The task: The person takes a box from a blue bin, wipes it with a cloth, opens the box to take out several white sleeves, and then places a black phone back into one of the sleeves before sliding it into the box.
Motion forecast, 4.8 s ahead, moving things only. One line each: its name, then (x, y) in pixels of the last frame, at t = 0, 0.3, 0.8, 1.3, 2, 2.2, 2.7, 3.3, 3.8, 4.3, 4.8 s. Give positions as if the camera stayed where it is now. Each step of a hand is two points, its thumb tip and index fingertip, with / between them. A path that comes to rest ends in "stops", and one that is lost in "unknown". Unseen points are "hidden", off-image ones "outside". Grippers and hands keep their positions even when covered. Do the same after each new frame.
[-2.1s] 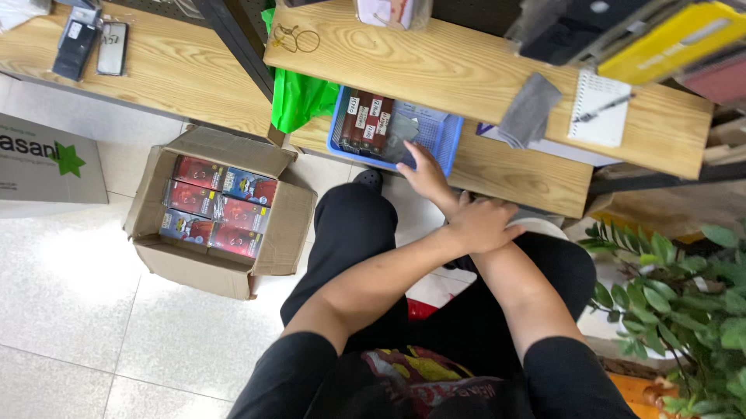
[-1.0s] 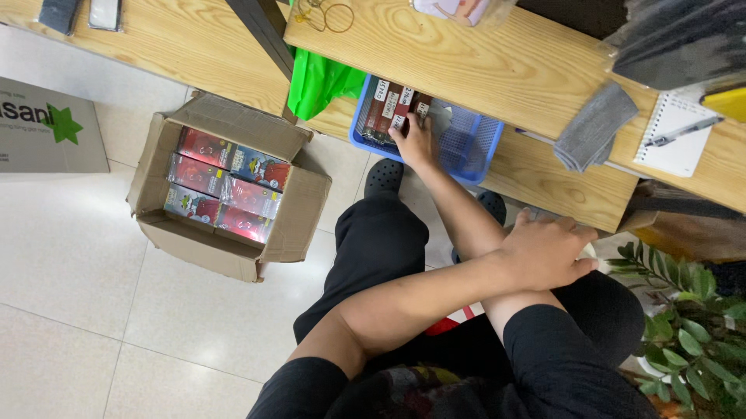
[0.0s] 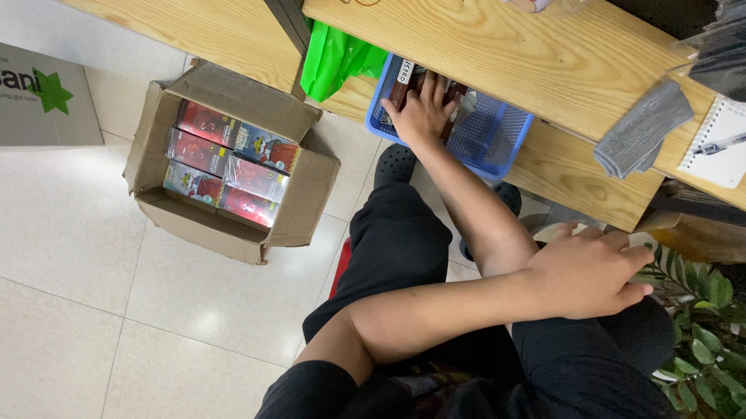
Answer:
red screen protector box: hidden hidden hidden (454, 111) (466, 130) (517, 200) (613, 180) (613, 208) (554, 160) (558, 138) (577, 139)
gray cloth: (642, 129) (642, 129) (642, 129) (642, 129) (642, 129) (642, 129) (642, 129) (642, 129) (617, 115) (617, 166) (614, 190)
left hand: (645, 292)/(642, 260) (639, 294)/(634, 264) (653, 313)/(645, 290) (638, 294)/(630, 266) (624, 226)/(637, 203) (576, 158)/(590, 118) (561, 194)/(567, 160) (587, 179)/(583, 170) (549, 122)/(603, 102) (528, 79)/(576, 108) (531, 118)/(562, 122)
right hand: (382, 99)/(411, 95) (416, 86)/(416, 98) (412, 88)/(417, 92) (393, 98)/(411, 78) (482, 141)/(484, 142) (535, 186)/(535, 173) (619, 179)/(654, 149) (674, 177)/(676, 155) (608, 122)/(637, 130) (637, 164)/(653, 138) (582, 224)/(596, 199)

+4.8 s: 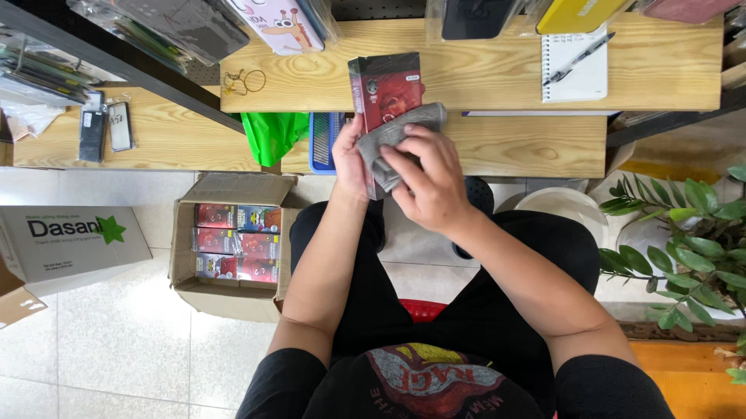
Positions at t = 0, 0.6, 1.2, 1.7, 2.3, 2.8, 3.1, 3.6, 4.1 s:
red screen protector box: (388, 116) (425, 171) (372, 114) (429, 166) (359, 113) (417, 147) (430, 156) (404, 102) (424, 162)
gray cloth: (396, 137) (432, 98) (371, 176) (448, 98) (400, 159) (453, 116) (487, 93) (396, 144) (464, 92)
left hand: (359, 116)/(385, 110) (408, 144)/(443, 147) (334, 103)/(385, 92) (421, 143)/(441, 128) (334, 95)/(354, 94) (401, 129)/(411, 107) (417, 140)/(420, 102) (382, 145)/(387, 99) (417, 145)/(421, 90)
right hand: (398, 171)/(385, 148) (450, 109)/(445, 83) (379, 196)/(364, 168) (455, 110)/(455, 80) (408, 176)/(404, 154) (457, 135)/(458, 109) (490, 104)/(486, 82) (399, 158)/(392, 141) (471, 108)/(476, 85)

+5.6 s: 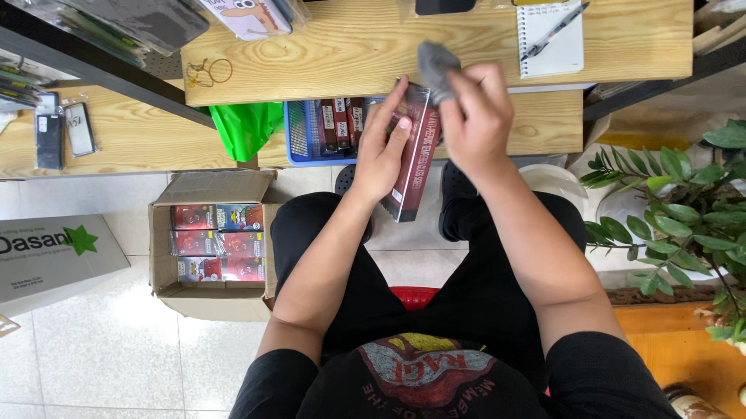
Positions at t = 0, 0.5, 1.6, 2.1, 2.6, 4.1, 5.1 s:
red screen protector box: (410, 151) (371, 131) (399, 155) (376, 120) (410, 158) (390, 133) (340, 116)
gray cloth: (437, 70) (383, 137) (403, 109) (384, 163) (415, 88) (447, 91) (372, 139)
left hand: (406, 120)/(402, 83) (366, 102)/(360, 77) (376, 122)/(395, 91) (336, 90)/(377, 91) (389, 117)/(417, 114) (360, 110)/(381, 122) (300, 109)/(321, 92)
right hand: (454, 84)/(447, 74) (396, 151)/(388, 140) (394, 124)/(397, 114) (398, 177)/(381, 161) (419, 98)/(415, 86) (468, 78)/(474, 55) (374, 150)/(364, 146)

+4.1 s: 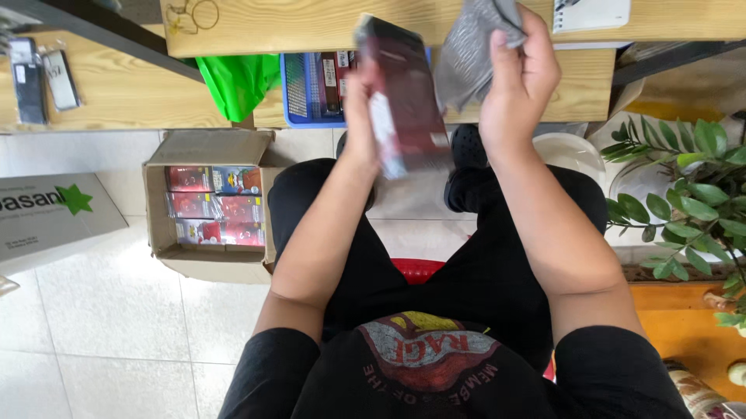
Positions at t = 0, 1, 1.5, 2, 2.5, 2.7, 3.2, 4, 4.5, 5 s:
red screen protector box: (401, 98) (344, 75) (323, 74) (423, 89) (390, 70) (390, 69) (404, 91) (373, 46) (396, 83) (423, 61)
gray cloth: (472, 49) (365, 109) (415, 95) (507, 57) (422, 130) (427, 133) (429, 62) (498, 33) outside outside
left hand: (367, 69)/(391, 84) (299, 64)/(322, 45) (275, 58)/(300, 36) (448, 132)/(408, 37) (412, 100)/(378, 22) (414, 100)/(380, 22) (435, 123)/(410, 36) (402, 75)/outside (382, 81)/(391, 37) (407, 68)/(390, 19)
right hand: (499, 34)/(509, 4) (382, 118)/(371, 114) (444, 86)/(424, 74) (526, 51)/(528, 39) (431, 141)/(414, 133) (430, 139)/(418, 132) (429, 88)/(424, 71) outside/(511, 3) outside (450, 57)/(466, 13)

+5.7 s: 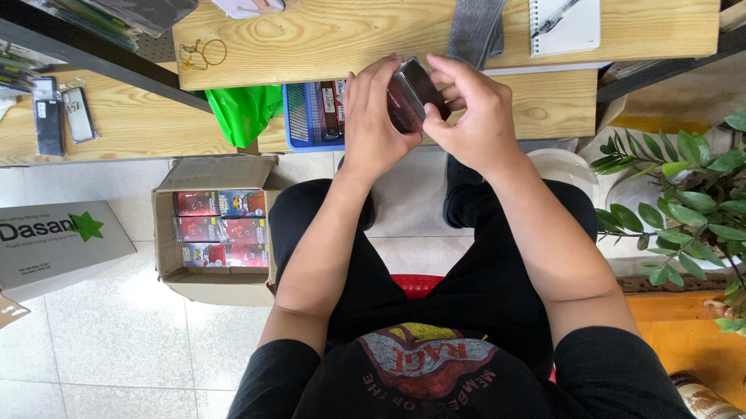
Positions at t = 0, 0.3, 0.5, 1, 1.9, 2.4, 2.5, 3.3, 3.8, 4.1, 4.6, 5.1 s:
red screen protector box: (415, 98) (419, 101) (421, 102) (419, 104) (417, 105) (411, 101) (410, 99) (393, 104) (384, 101) (388, 102) (402, 101) (405, 96)
stack of white sleeves: hidden hidden hidden hidden hidden hidden hidden (388, 121) (388, 121) (388, 121) (406, 110) (414, 104)
left hand: (424, 119)/(399, 63) (420, 120)/(407, 66) (415, 132)/(411, 68) (411, 142)/(410, 67) (427, 143)/(411, 86) (420, 138)/(394, 59) (420, 137)/(388, 52) (415, 128)/(366, 103) (413, 124)/(370, 111) (413, 132)/(371, 120) (417, 116)/(390, 97) (424, 111)/(401, 88)
right hand: (433, 108)/(430, 60) (437, 113)/(430, 58) (444, 113)/(431, 61) (449, 110)/(431, 56) (462, 93)/(437, 106) (442, 114)/(433, 116) (436, 112)/(433, 117) (404, 127)/(406, 115) (402, 127)/(399, 115) (397, 132)/(396, 127) (409, 114)/(419, 116) (419, 112)/(425, 111)

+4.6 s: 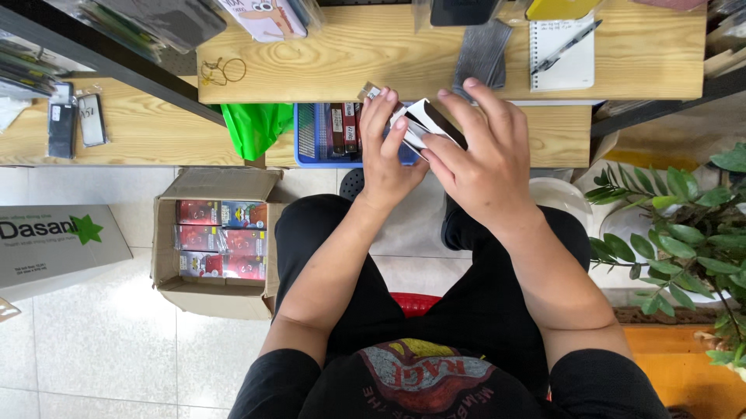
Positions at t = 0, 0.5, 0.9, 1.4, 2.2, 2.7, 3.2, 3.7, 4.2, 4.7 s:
red screen protector box: (414, 125) (416, 120) (404, 114) (406, 118) (356, 92) (319, 85) (281, 78) stops
stack of white sleeves: (417, 133) (423, 127) (439, 109) (474, 81) (483, 74) (426, 112) (413, 139) (421, 84) (415, 83) (426, 77)
left hand: (424, 139)/(402, 120) (430, 135)/(412, 112) (415, 130)/(396, 86) (402, 151)/(395, 74) (330, 69)/(348, 71) (323, 53)/(276, 35) (386, 130)/(411, 142) (404, 100)/(404, 88) (386, 100)/(400, 89) (396, 90)/(414, 101)
right hand: (419, 136)/(428, 138) (427, 135)/(433, 134) (465, 123)/(468, 118) (525, 91)/(531, 82) (541, 46)/(549, 38) (468, 70)/(471, 58) (435, 84)/(434, 73) (441, 95)/(447, 92) (441, 85)/(443, 88) (439, 83)/(437, 85)

